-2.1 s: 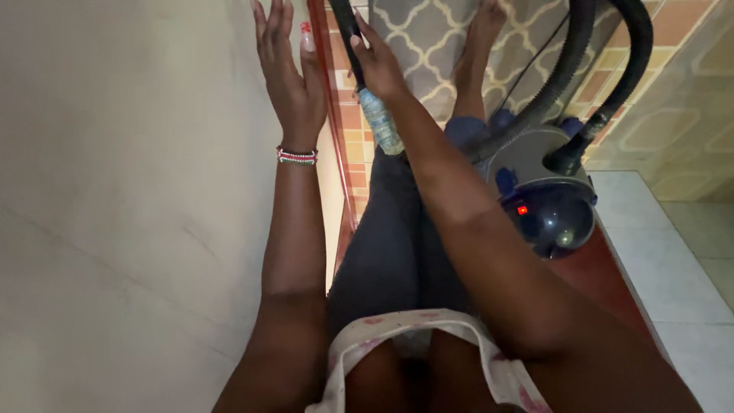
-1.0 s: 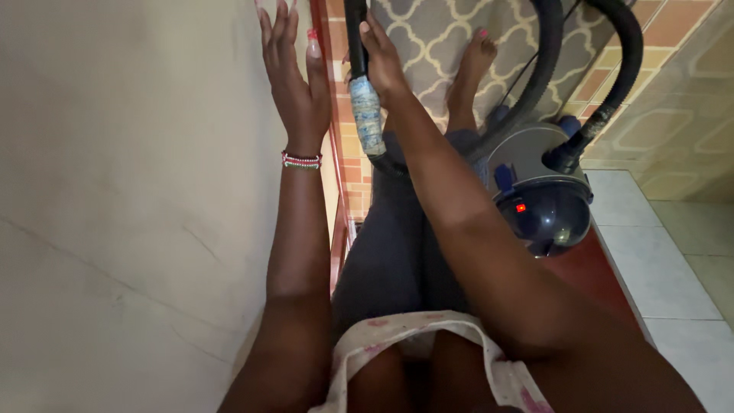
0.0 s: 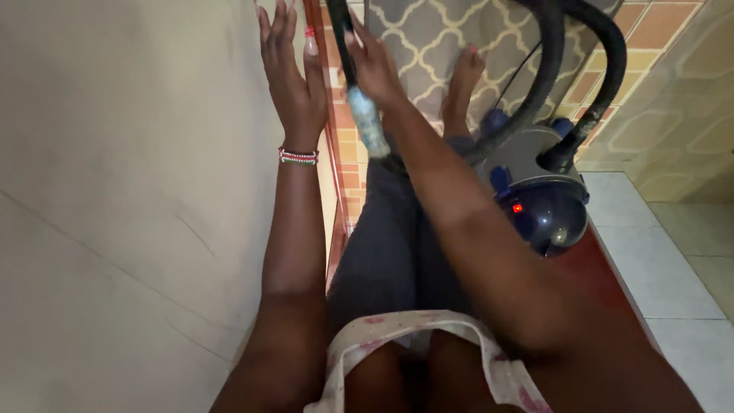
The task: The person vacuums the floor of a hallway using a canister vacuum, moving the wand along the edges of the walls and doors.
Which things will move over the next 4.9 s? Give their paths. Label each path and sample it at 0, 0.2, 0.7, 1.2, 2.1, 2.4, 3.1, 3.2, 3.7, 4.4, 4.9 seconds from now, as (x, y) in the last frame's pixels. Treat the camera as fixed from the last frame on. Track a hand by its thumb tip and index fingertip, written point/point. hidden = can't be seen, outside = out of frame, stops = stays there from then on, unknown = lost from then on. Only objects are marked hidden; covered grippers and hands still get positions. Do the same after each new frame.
black vacuum wand with hose: (347, 60) (347, 68) (365, 90) (362, 112) (354, 145) (359, 164) (352, 155) (354, 159) (360, 165) (377, 199) (375, 195)
left hand: (311, 43)/(292, 7) (310, 57)/(290, 23) (325, 123)/(310, 103) (321, 130)/(307, 114) (330, 178)/(318, 157) (332, 188)/(322, 167) (336, 195)/(324, 177) (334, 189)/(326, 171) (329, 204)/(320, 187) (359, 241)/(349, 229) (350, 252)/(339, 238)
right hand: (349, 39)/(350, 11) (346, 45)/(348, 18) (363, 70)/(359, 75) (364, 99)/(360, 102) (351, 132)/(353, 112) (359, 156)/(359, 136) (352, 141)/(351, 129) (354, 146)/(352, 142) (362, 151)/(357, 150) (372, 187)/(372, 178) (375, 186)/(371, 178)

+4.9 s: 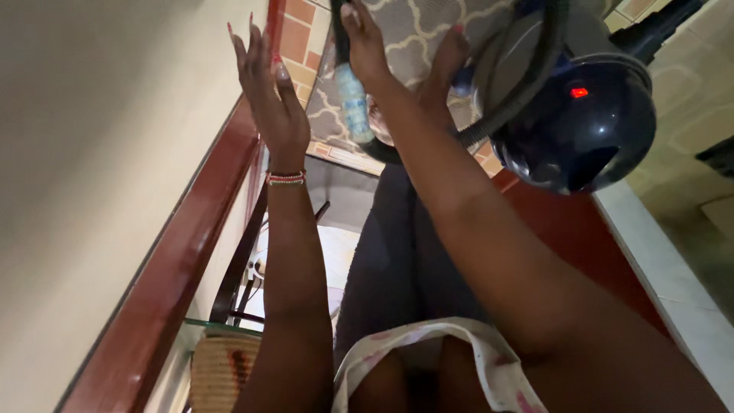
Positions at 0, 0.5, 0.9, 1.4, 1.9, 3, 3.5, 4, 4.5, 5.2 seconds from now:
black vacuum wand with hose: (341, 40) (329, 80) (332, 91) (326, 104) (302, 191) (299, 166) (289, 158) (289, 152) (290, 138) (300, 103)
left hand: (281, 69)/(263, 30) (266, 116)/(255, 83) (272, 144)/(261, 113) (264, 187)/(247, 165) (264, 275)/(240, 270) (308, 248)/(297, 242) (299, 233)/(287, 230) (294, 240)/(282, 234) (303, 222)/(287, 219) (303, 215)/(281, 213)
right hand: (348, 13)/(342, 2) (334, 64)/(337, 43) (332, 72)/(333, 54) (343, 117)/(340, 93) (324, 198)/(310, 174) (320, 161)/(295, 161) (309, 150)/(283, 154) (313, 145)/(287, 147) (319, 132)/(295, 129) (336, 100)/(309, 94)

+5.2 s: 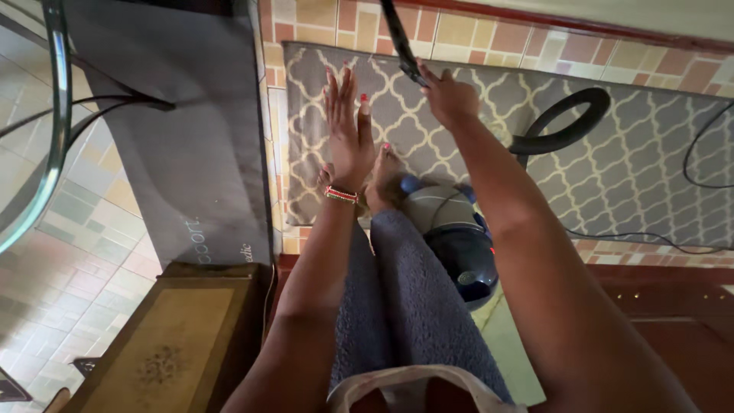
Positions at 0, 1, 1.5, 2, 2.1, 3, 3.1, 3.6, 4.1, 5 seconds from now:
black vacuum wand with hose: (405, 53) (482, 72) (580, 158) outside outside (725, 327) (704, 320) (692, 323) outside outside
blue and grey vacuum canister: (453, 241) (453, 241) (453, 241) (453, 241) (453, 241) (442, 252) (434, 249) (436, 245) (494, 267) outside
left hand: (365, 105)/(351, 71) (421, 113)/(419, 79) (540, 141)/(554, 104) outside outside (686, 324)/(676, 298) (667, 321)/(655, 301) (663, 322)/(656, 305) outside outside
right hand: (424, 92)/(419, 61) (483, 105)/(492, 79) (562, 176)/(564, 172) (724, 285)/(704, 270) outside (477, 294)/(469, 278) (453, 299)/(442, 281) (448, 299)/(446, 280) (526, 321)/(518, 303) outside

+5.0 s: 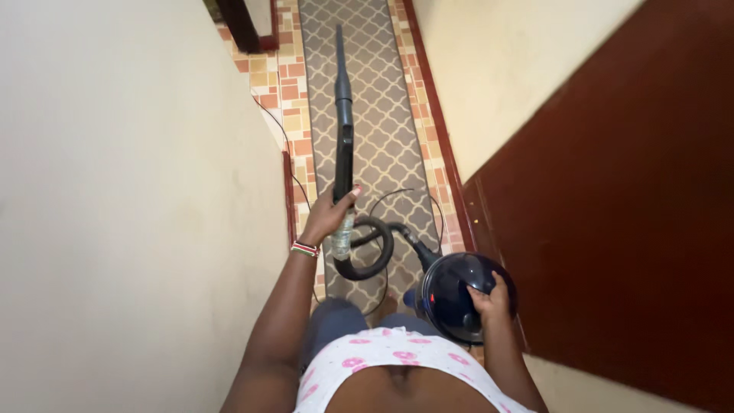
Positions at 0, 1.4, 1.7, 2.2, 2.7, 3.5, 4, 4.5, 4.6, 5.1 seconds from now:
black vacuum wand with hose: (345, 143) outside outside outside outside outside outside outside outside outside
blue and grey vacuum canister: (464, 296) outside outside outside outside outside outside outside outside hidden
left hand: (360, 193)/(352, 192) outside outside outside outside outside outside outside outside outside
right hand: (497, 266)/(485, 267) outside outside outside outside outside outside outside outside outside

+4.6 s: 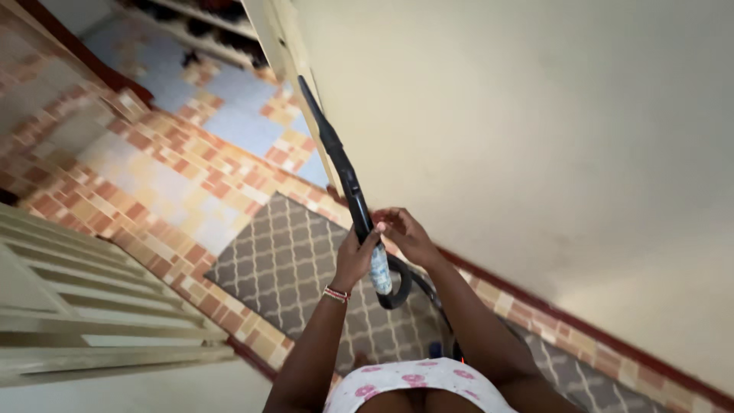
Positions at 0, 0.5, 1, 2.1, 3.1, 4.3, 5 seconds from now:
black vacuum wand with hose: (352, 189) (366, 168) (399, 140) (462, 62) (469, 11) hidden outside
left hand: (377, 227)/(374, 228) (378, 235)/(375, 214) (359, 232)/(329, 186) (336, 217)/(294, 141) (368, 213)/(324, 129) outside outside
right hand: (383, 223)/(380, 211) (358, 225)/(357, 204) (386, 182)/(389, 183) (441, 121)/(443, 122) (440, 87)/(433, 94) unknown

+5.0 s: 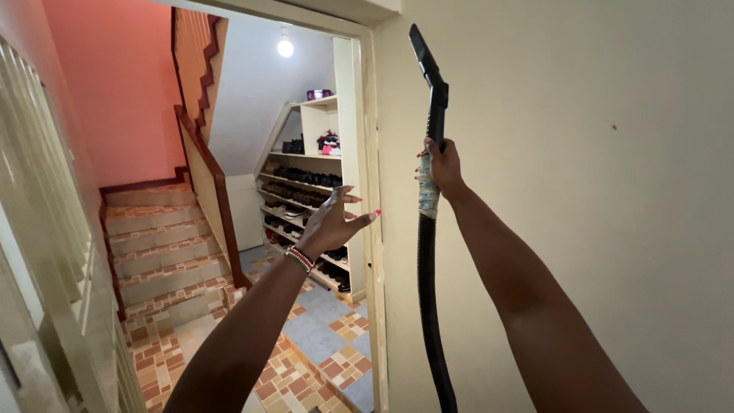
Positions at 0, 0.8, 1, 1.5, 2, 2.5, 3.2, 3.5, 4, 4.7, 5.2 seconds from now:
black vacuum wand with hose: (438, 103) (421, 102) (422, 100) (412, 100) (395, 108) (398, 141) (423, 276) (428, 355) outside outside outside
left hand: (377, 216)/(348, 186) (355, 176)/(335, 143) (351, 175)/(330, 144) (373, 171)/(354, 140) (357, 170)/(335, 140) (374, 196)/(357, 170) (393, 298)/(379, 277) (403, 362)/(385, 340) outside/(371, 409) outside outside
right hand: (427, 137)/(432, 144) (413, 129)/(416, 132) (415, 127)/(418, 131) (407, 129)/(410, 131) (390, 138)/(394, 139) (394, 172)/(401, 172) (420, 307)/(431, 305) (432, 384)/(445, 383) outside outside outside

